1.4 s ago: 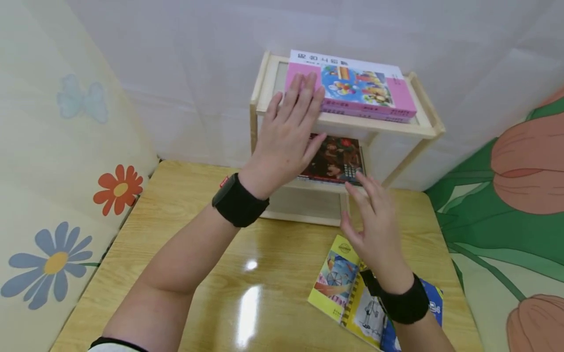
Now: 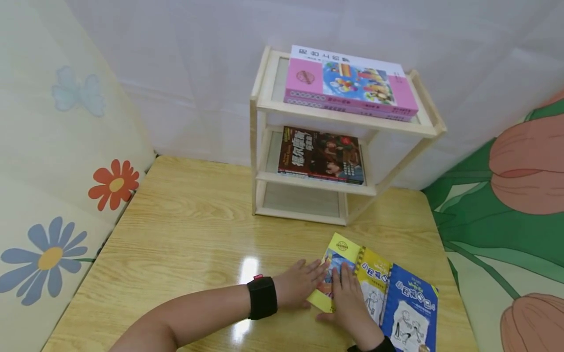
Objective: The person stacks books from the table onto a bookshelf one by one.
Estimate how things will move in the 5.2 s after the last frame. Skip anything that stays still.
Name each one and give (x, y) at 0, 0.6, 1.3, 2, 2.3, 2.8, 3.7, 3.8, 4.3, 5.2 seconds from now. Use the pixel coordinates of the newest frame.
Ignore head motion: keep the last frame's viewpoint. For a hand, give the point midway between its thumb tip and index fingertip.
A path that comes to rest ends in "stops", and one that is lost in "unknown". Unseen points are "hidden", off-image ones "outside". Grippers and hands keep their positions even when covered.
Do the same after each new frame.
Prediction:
yellow and white book with colorful cover picture: (337, 270) (338, 268) (337, 269) (317, 280) (317, 280) (318, 271) (320, 269) (320, 269) (320, 255) (330, 209)
right hand: (318, 294) (313, 292) (313, 290) (299, 304) (301, 305) (314, 298) (328, 279) (328, 277) (338, 268) (357, 230)

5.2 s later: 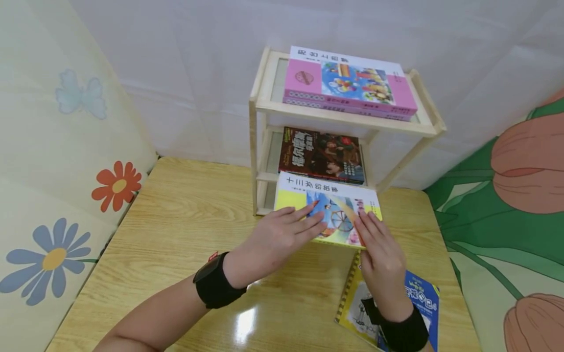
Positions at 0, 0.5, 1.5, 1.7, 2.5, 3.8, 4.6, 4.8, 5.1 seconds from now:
yellow and white book with colorful cover picture: (328, 208) (326, 182) (323, 166) (323, 163) (321, 151) stops
left hand: (308, 227) (306, 195) (302, 182) (302, 179) (301, 162) (301, 165) (300, 164) (302, 165) (306, 168)
right hand: (357, 230) (353, 198) (336, 181) (331, 179) (329, 164) (338, 207) (368, 280) (375, 297) (379, 306)

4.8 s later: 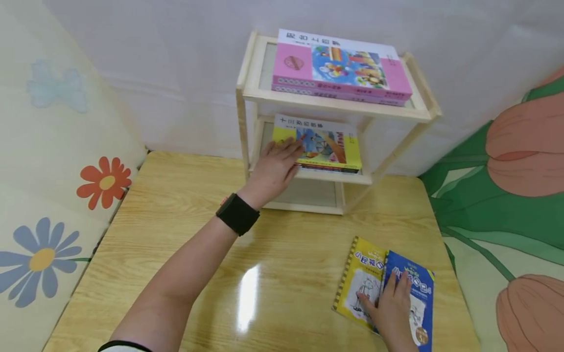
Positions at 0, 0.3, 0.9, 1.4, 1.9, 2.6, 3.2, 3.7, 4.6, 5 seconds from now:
blue Diary of a Wimpy Kid book: (408, 300) (408, 300) (408, 300) (408, 300) (409, 298) (397, 289) (378, 280) (377, 279) (365, 273) (362, 271)
left hand: (295, 156) (300, 159) (341, 259) (348, 294) (346, 295) (346, 294) (347, 281) (345, 277) (340, 274) (337, 276)
right hand: (371, 286) (375, 294) (379, 294) (381, 294) (381, 295) (370, 294) (355, 297) (352, 303) (352, 294) (361, 289)

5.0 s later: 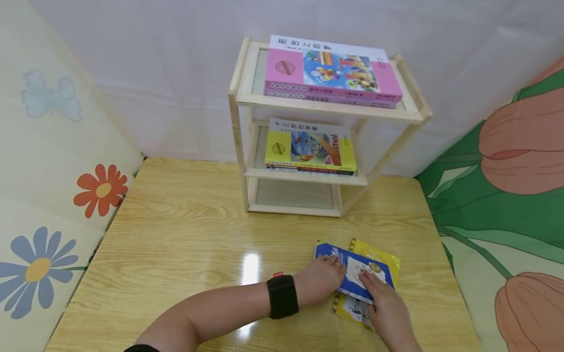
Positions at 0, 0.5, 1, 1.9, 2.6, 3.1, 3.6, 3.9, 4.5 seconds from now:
blue Diary of a Wimpy Kid book: (354, 273) (345, 271) (331, 264) (333, 230) (348, 192) (343, 159) (343, 124) (337, 109) (337, 96)
left hand: (335, 279) (324, 279) (312, 271) (308, 243) (321, 213) (314, 185) (313, 150) (310, 131) (293, 119)
right hand: (359, 291) (360, 288) (350, 278) (359, 246) (379, 219) (379, 186) (377, 147) (376, 130) (382, 116)

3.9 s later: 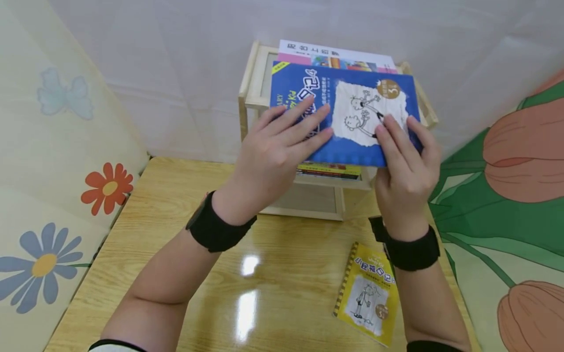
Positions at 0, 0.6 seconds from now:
blue Diary of a Wimpy Kid book: (345, 113) (345, 100)
left hand: (319, 134) (302, 122)
right hand: (382, 134) (389, 121)

